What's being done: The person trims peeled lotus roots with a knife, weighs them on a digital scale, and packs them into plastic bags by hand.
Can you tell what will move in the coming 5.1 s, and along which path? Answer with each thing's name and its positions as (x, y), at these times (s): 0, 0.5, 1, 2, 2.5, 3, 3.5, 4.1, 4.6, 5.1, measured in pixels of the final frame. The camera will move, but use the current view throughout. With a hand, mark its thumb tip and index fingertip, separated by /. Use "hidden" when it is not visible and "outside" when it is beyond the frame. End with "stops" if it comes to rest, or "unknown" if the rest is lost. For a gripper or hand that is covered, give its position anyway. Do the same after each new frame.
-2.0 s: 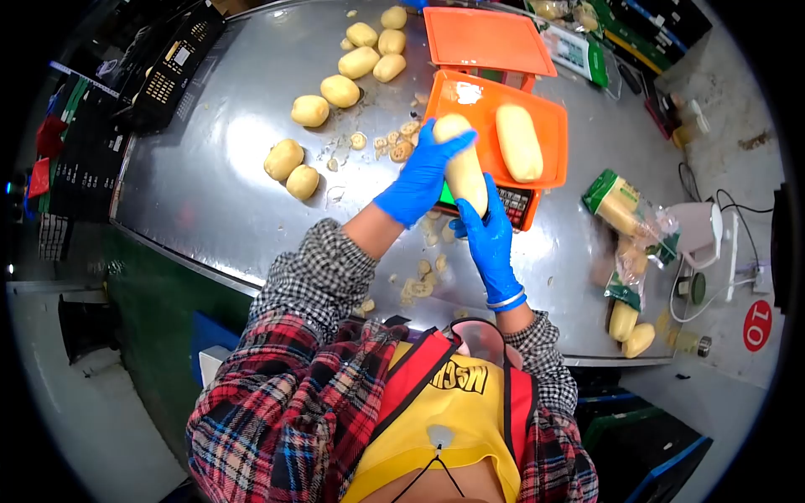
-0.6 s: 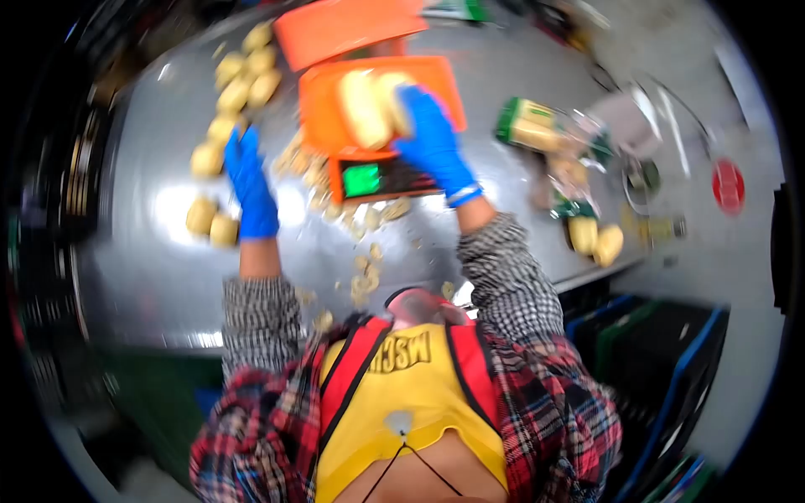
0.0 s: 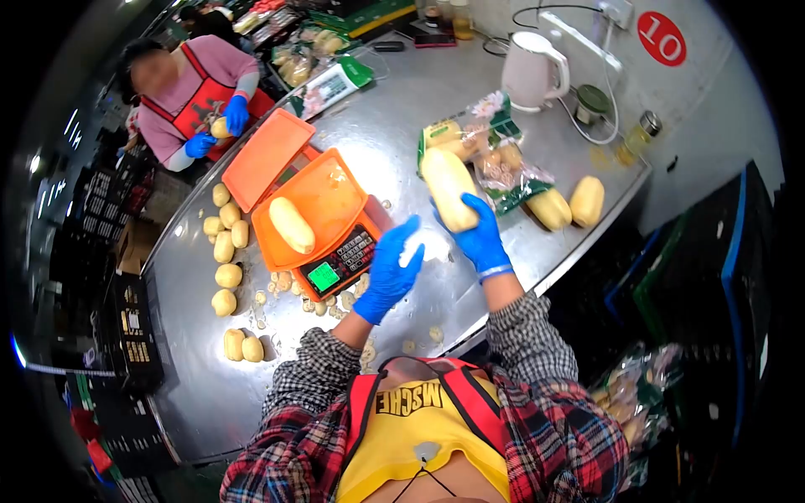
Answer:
long thick peeled lotus root: (449, 189) (421, 197) (414, 193) (425, 192) (424, 195) (490, 236) (497, 242) (476, 306) (463, 309) (406, 267)
clear and green printed plastic bag: hidden hidden (340, 80) (340, 87) (356, 83) (459, 184) (449, 182) (435, 257) (420, 233) (404, 221)
left hand: (421, 249)/(413, 221) (352, 144)/(350, 145) (322, 109)/(320, 109) (318, 100)/(312, 100) (355, 81)/(349, 81) (469, 251)/(454, 192) (447, 248)/(446, 231) (458, 288)/(452, 291) (455, 305)/(452, 297) (433, 303)/(431, 299)
right hand: (464, 197)/(445, 186) (435, 205)/(421, 198) (428, 201)/(418, 200) (438, 198)/(428, 197) (438, 207)/(425, 203) (497, 240)/(481, 234) (506, 245)/(489, 235) (492, 322)/(492, 292) (486, 312)/(472, 299) (443, 286)/(440, 271)

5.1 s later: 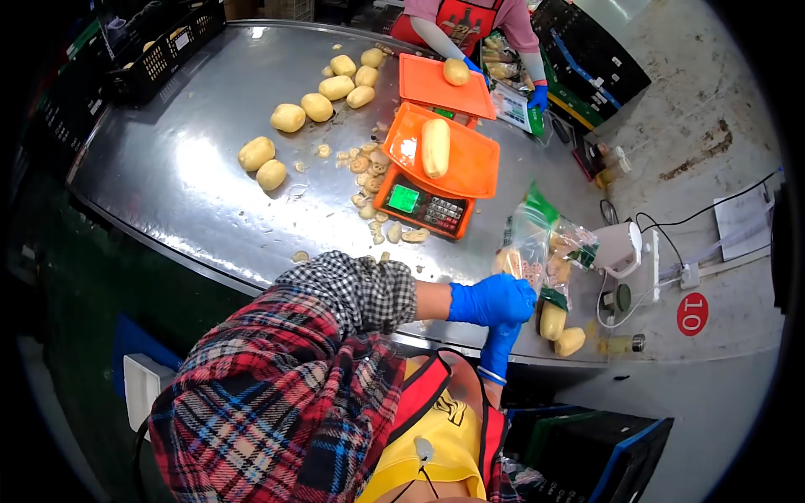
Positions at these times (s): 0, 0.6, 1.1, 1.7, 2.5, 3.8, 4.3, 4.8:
long peeled lotus root: (435, 148) (435, 148) (435, 148) (435, 148) (495, 345) (521, 237) (546, 351) outside
long thick peeled lotus root: (512, 272) (528, 249) (515, 264) (496, 242) (513, 259) hidden (559, 351) outside
clear and green printed plastic bag: (527, 245) (539, 229) (516, 265) (495, 251) (511, 263) (536, 259) (554, 360) outside
left hand: (514, 310)/(515, 307) (509, 280)/(535, 257) (519, 311)/(522, 294) (487, 296)/(500, 285) (493, 303)/(519, 287) (529, 284)/(552, 279) (578, 333)/(583, 329) (493, 367)/(514, 348)
right hand: (513, 305)/(510, 294) (524, 284)/(522, 274) (486, 283)/(505, 271) (497, 244)/(501, 232) (494, 359)/(503, 333) (519, 247)/(524, 242) (522, 371)/(570, 377) outside

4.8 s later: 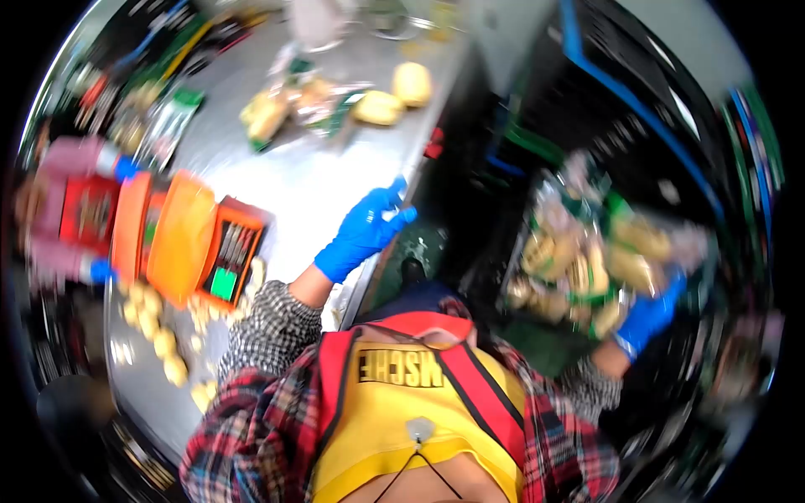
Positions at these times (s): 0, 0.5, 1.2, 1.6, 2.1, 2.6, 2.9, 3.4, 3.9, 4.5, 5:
clear and green printed plastic bag: (644, 251) (562, 207) hidden hidden hidden hidden hidden hidden hidden hidden hidden
clear and green printed plastic bag: hidden hidden hidden hidden hidden hidden hidden (214, 76) (218, 76) (229, 35) (328, 100)
plump peeled lotus root piece: (175, 370) (175, 370) (175, 370) (175, 370) (182, 328) (162, 328) (200, 200) (356, 148) (358, 144) (361, 121) (381, 135)
left hand: (410, 217)/(400, 180) (301, 252)/(295, 241) (221, 337)/(219, 333) (156, 338)/(159, 335) (198, 317)/(166, 322) (147, 339)/(160, 297) (189, 215)/(200, 202) (203, 122)/(201, 122) (192, 118)/(189, 119) (206, 53)/(201, 60) (371, 155)/(341, 120)
right hand: (668, 271)/(666, 259) (619, 195)/(613, 187) (305, 179)/(296, 183) (339, 244)/(330, 233) (317, 261)/(303, 255) (241, 268)/(221, 261) (206, 226)/(194, 178) (354, 133)/(347, 140) (351, 119)/(342, 127) (363, 107)/(350, 110) (388, 127)/(370, 131)

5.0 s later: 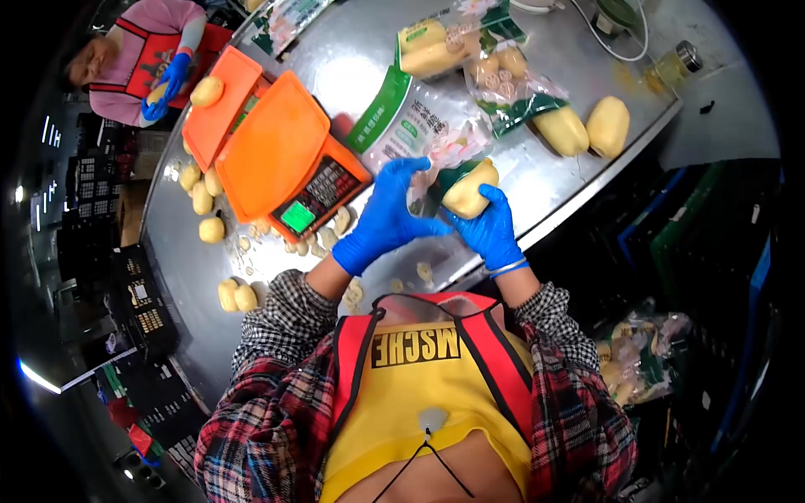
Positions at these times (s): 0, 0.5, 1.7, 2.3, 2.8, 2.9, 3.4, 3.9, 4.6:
clear and green printed plastic bag: (418, 136) (399, 152) (417, 169) (409, 171) (287, 142) (261, 163) (235, 174) (259, 165) (268, 172)
plump peeled lotus root piece: (470, 189) (474, 225) (506, 239) (449, 250) (331, 152) (298, 146) (235, 183) (244, 155) (244, 154)
barrel-shaped peeled lotus root piece: (229, 294) (229, 294) (229, 294) (229, 294) (229, 294) (229, 294) (229, 294) (229, 294) (210, 291)
left hand: (442, 226)/(427, 163) (421, 213)/(425, 203) (445, 229)/(445, 227) (440, 219)/(440, 209) (341, 248)/(334, 239) (307, 252)/(296, 244) (265, 242)/(225, 227) (282, 255)/(239, 230) (196, 301)/(203, 286)
right hand: (482, 188)/(461, 170) (483, 243)/(476, 200) (520, 248)/(510, 213) (451, 262)/(451, 227) (379, 188)/(361, 182) (340, 171)/(318, 170) (240, 188)/(244, 179) (254, 174)/(247, 154) (301, 294)/(303, 284)

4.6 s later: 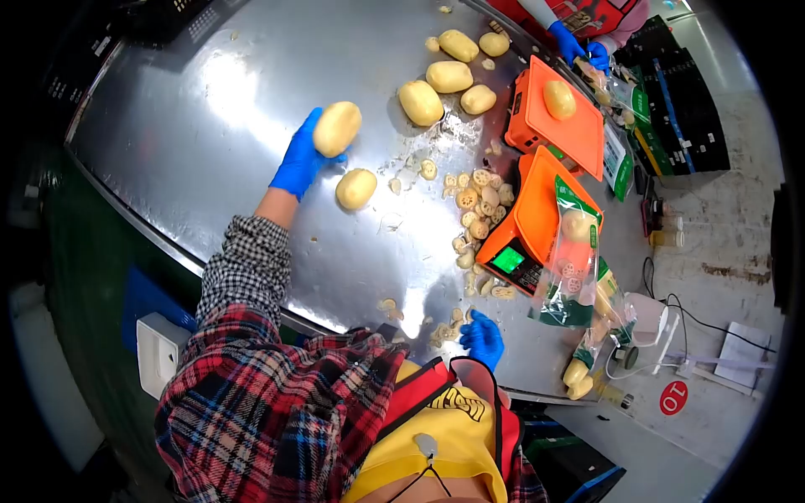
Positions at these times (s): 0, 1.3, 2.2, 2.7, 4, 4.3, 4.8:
barrel-shaped peeled lotus root piece: (337, 128) (447, 268) (443, 259) (455, 267) (434, 266) stops
oval peeled lotus root piece: (458, 45) (461, 44) (461, 42) (416, 133) (334, 89) (336, 89) (346, 80)
large plump peeled lotus root piece: (420, 103) (420, 103) (420, 103) (420, 103) (420, 103) (425, 93) (398, 73)
left hand: (321, 111)/(337, 111) (447, 48)/(467, 23) (454, 9)/(492, 44) (406, 102)/(443, 129) (339, 104)/(325, 62) (338, 108)/(328, 64) (349, 98)/(334, 57)
right hand: (475, 322)/(475, 312) (458, 261)/(454, 255) (455, 249)/(450, 243) (465, 275)/(461, 248) (457, 64)/(469, 58) (411, 89)/(427, 75) (390, 87)/(404, 47)

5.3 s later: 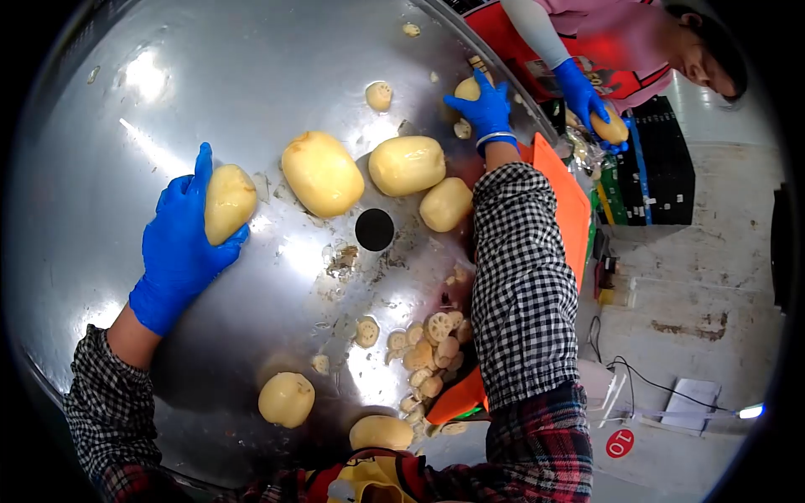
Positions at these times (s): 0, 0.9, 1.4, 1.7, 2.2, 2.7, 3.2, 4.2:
clear and green printed plastic bag: (539, 398) (539, 398) (539, 398) (539, 398) (539, 398) (539, 398) (557, 387) (561, 394)
oval peeled lotus root piece: (228, 204) (228, 212) (222, 215) (218, 216) (212, 219) stops
large plump peeled lotus root piece: (322, 174) (322, 174) (322, 174) (332, 169) (390, 448) (400, 458) (544, 426) (550, 379)
short rounded peeled lotus root piece: (472, 92) (477, 335) (463, 490) (445, 479) (426, 468) (419, 453) stops
left hand: (232, 229)/(204, 147) (235, 250)/(206, 171) (279, 278)/(239, 161) (347, 213)/(336, 106) (408, 481)/(423, 428) (421, 482)/(432, 440) (576, 426)/(566, 410) (578, 362)/(565, 371)
right hand: (452, 97)/(483, 68) (526, 380)/(478, 305) outside/(474, 471) (446, 500)/(462, 464) (417, 486)/(449, 465) (410, 473)/(444, 450) (537, 444)/(535, 445) (568, 378)/(575, 356)

